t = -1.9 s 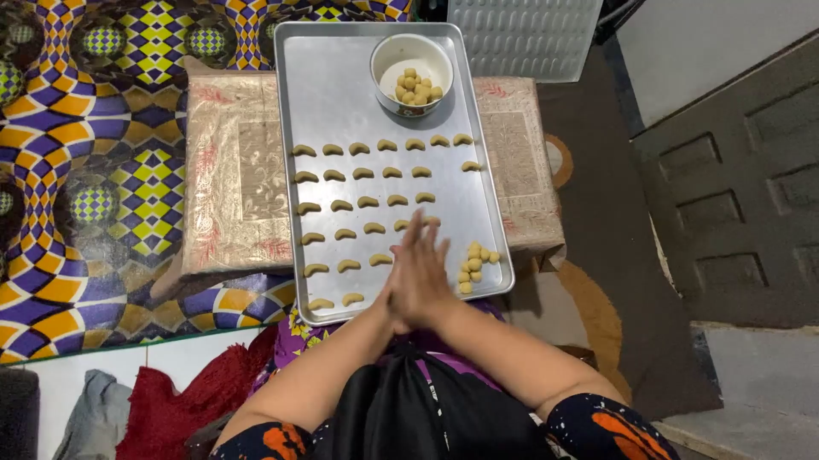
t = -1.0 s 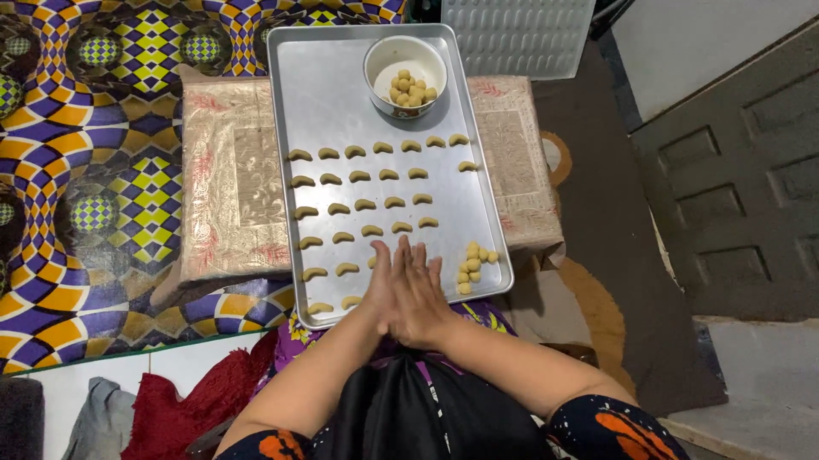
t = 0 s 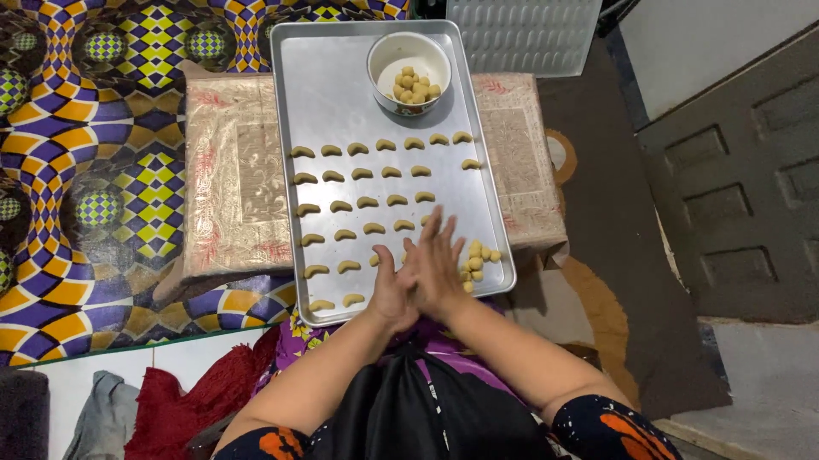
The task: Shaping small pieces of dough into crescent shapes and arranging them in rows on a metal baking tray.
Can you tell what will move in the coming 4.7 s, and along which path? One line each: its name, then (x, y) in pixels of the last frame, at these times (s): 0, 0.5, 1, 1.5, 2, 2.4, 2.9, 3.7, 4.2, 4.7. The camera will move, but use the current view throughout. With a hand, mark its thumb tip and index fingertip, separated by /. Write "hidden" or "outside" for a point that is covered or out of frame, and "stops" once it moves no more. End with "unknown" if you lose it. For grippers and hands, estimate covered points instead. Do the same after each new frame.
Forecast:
small yellow dough piece: hidden hidden (408, 271) (421, 251) (431, 234) (439, 221) (449, 172) (415, 257) (428, 233) (441, 210)
left hand: (363, 244)/(412, 233) (366, 235)/(431, 229) (351, 240)/(410, 228) (410, 239)/(416, 239) (400, 240)/(411, 240) (390, 232)/(395, 237) (405, 243)/(408, 243) (400, 235)/(414, 242) (403, 237)/(407, 237) (397, 228)/(390, 231)
right hand: (391, 263)/(437, 210) (378, 324)/(410, 239) (403, 288)/(414, 253) (412, 284)/(406, 274) (415, 280)/(409, 269) (438, 229)/(441, 222) (450, 180)/(448, 171) (413, 269)/(409, 253) (411, 262)/(406, 256) (439, 217)/(440, 213)

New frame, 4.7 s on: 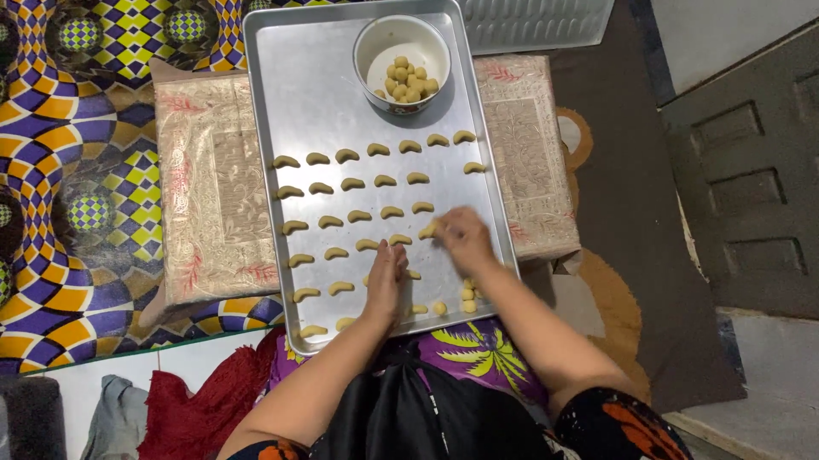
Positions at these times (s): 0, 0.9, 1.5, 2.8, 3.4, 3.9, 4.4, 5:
small yellow dough piece: (435, 226) (444, 170) stops
small yellow dough piece: (440, 308) (440, 308) (423, 296) hidden hidden hidden hidden hidden
left hand: (388, 245)/(383, 242) (397, 252)/(400, 246) (399, 257)/(416, 262) (351, 271)/(420, 266) (356, 273)/(425, 273) (339, 272)/(409, 266) (342, 271)/(416, 271) (340, 297)/(400, 283)
right hand: (435, 228)/(437, 223) (459, 198)/(467, 184) (424, 305)/(425, 289) (378, 348)/(398, 270) (365, 344)/(386, 265) (366, 365)/(380, 283) (373, 310)/(401, 239) (367, 328)/(380, 264)

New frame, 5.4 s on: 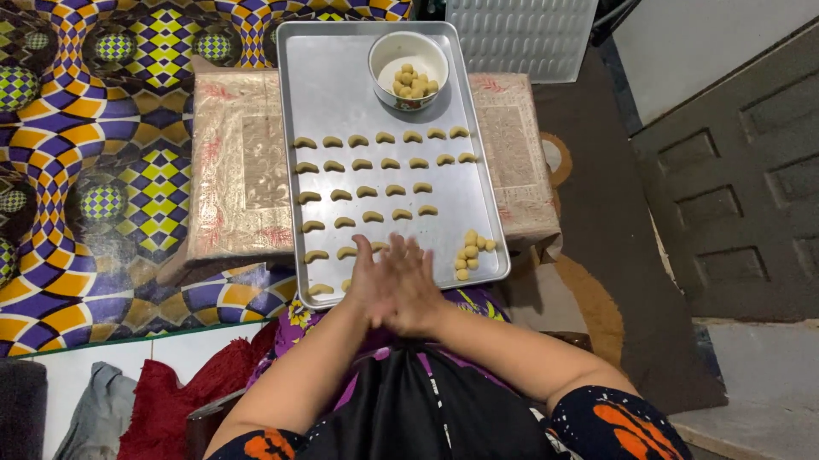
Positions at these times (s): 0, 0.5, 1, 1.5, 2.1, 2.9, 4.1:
left hand: (351, 236)/(413, 245) (355, 240)/(423, 249) (370, 246)/(429, 251) (370, 259)/(391, 237) (357, 237)/(426, 247) (355, 243)/(407, 235) (354, 242)/(415, 234)
right hand: (373, 319)/(382, 248) (386, 284)/(401, 222) (383, 279)/(401, 216) (376, 302)/(390, 235) (386, 276)/(403, 220) (385, 272)/(409, 218) (381, 283)/(397, 227)

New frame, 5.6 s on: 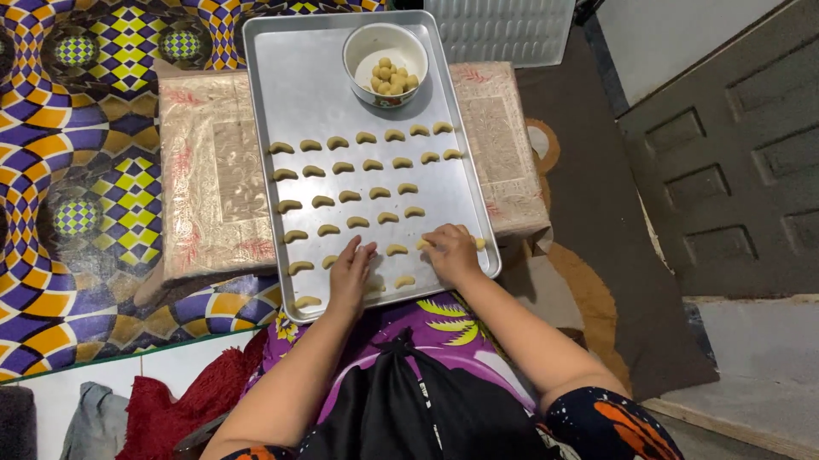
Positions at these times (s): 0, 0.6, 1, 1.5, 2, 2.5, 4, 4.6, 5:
left hand: (361, 246)/(357, 238) (353, 261)/(347, 251) (354, 260)/(349, 250) (353, 258)/(349, 250) (355, 260)/(351, 253) (357, 259)/(352, 253) (374, 236)/(408, 245) (354, 251)/(423, 257) (366, 245)/(414, 246)
right hand: (423, 250)/(422, 241) (422, 245)/(422, 230) (396, 252)/(398, 239) (400, 247)/(404, 233) (410, 234)/(414, 230) (420, 240)/(418, 237) (394, 281)/(393, 274) (384, 279)/(397, 219) (375, 290)/(399, 220)

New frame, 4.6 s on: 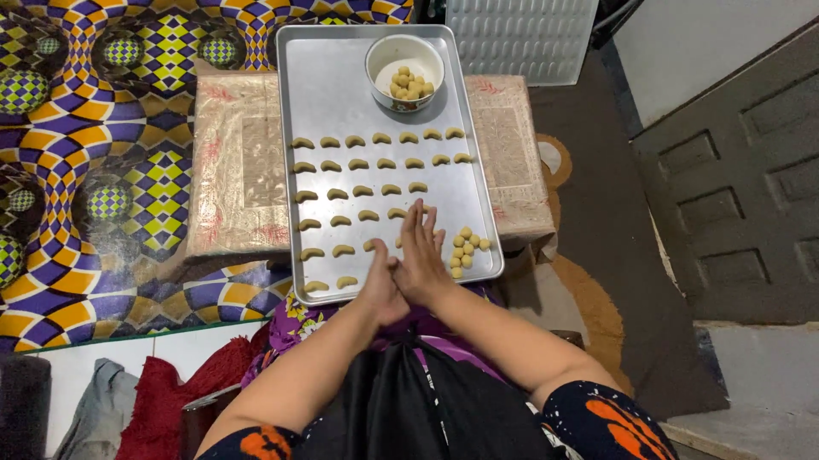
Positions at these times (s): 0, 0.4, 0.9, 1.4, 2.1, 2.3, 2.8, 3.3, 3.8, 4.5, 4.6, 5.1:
left hand: (358, 239)/(425, 250) (371, 235)/(416, 240) (353, 225)/(412, 224) (359, 239)/(418, 240) (348, 232)/(411, 239) (353, 239)/(403, 249) (348, 234)/(413, 240) (352, 246)/(417, 235) (382, 257)/(392, 234) (363, 243)/(430, 254) (355, 238)/(420, 245) (353, 231)/(418, 240)
right hand: (385, 268)/(402, 211) (376, 278)/(403, 212) (361, 328)/(377, 246) (380, 274)/(404, 214) (384, 283)/(407, 220) (363, 308)/(385, 234) (363, 313)/(398, 229) (376, 271)/(409, 212) (366, 306)/(390, 233) (376, 290)/(396, 219) (359, 328)/(378, 245) (374, 307)/(393, 236)

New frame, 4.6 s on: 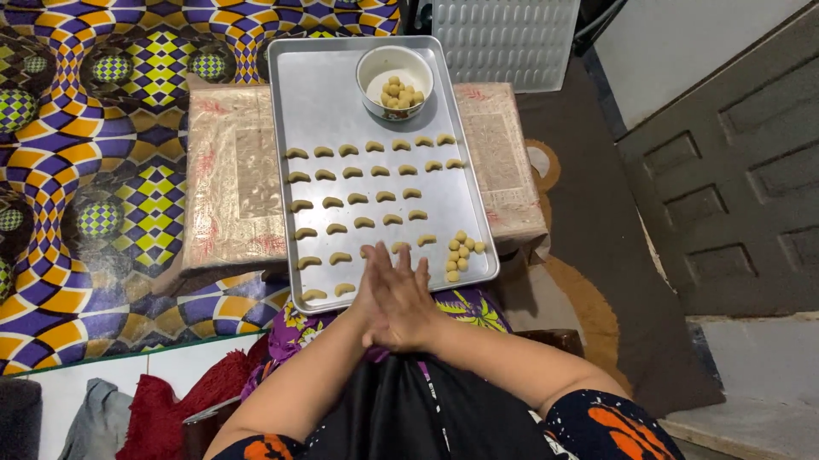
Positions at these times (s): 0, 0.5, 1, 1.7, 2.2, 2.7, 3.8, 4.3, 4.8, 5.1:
small yellow dough piece: hidden hidden hidden hidden hidden (404, 287) (397, 287) (405, 286) (419, 255) (425, 240)
left hand: (353, 245)/(418, 251) (352, 238)/(415, 246) (352, 244)/(410, 240) (350, 258)/(411, 235) (348, 257)/(412, 237) (346, 253)/(410, 245) (347, 243)/(417, 248) (375, 234)/(396, 240) (398, 244)/(403, 250) (384, 236)/(392, 243)
right hand: (359, 334)/(376, 252) (373, 314)/(391, 243) (389, 276)/(410, 221) (391, 268)/(422, 214) (376, 309)/(396, 238) (409, 262)/(422, 215) (392, 281)/(409, 218) (402, 291)/(402, 279) (407, 281)/(401, 277) (425, 240)/(426, 233)

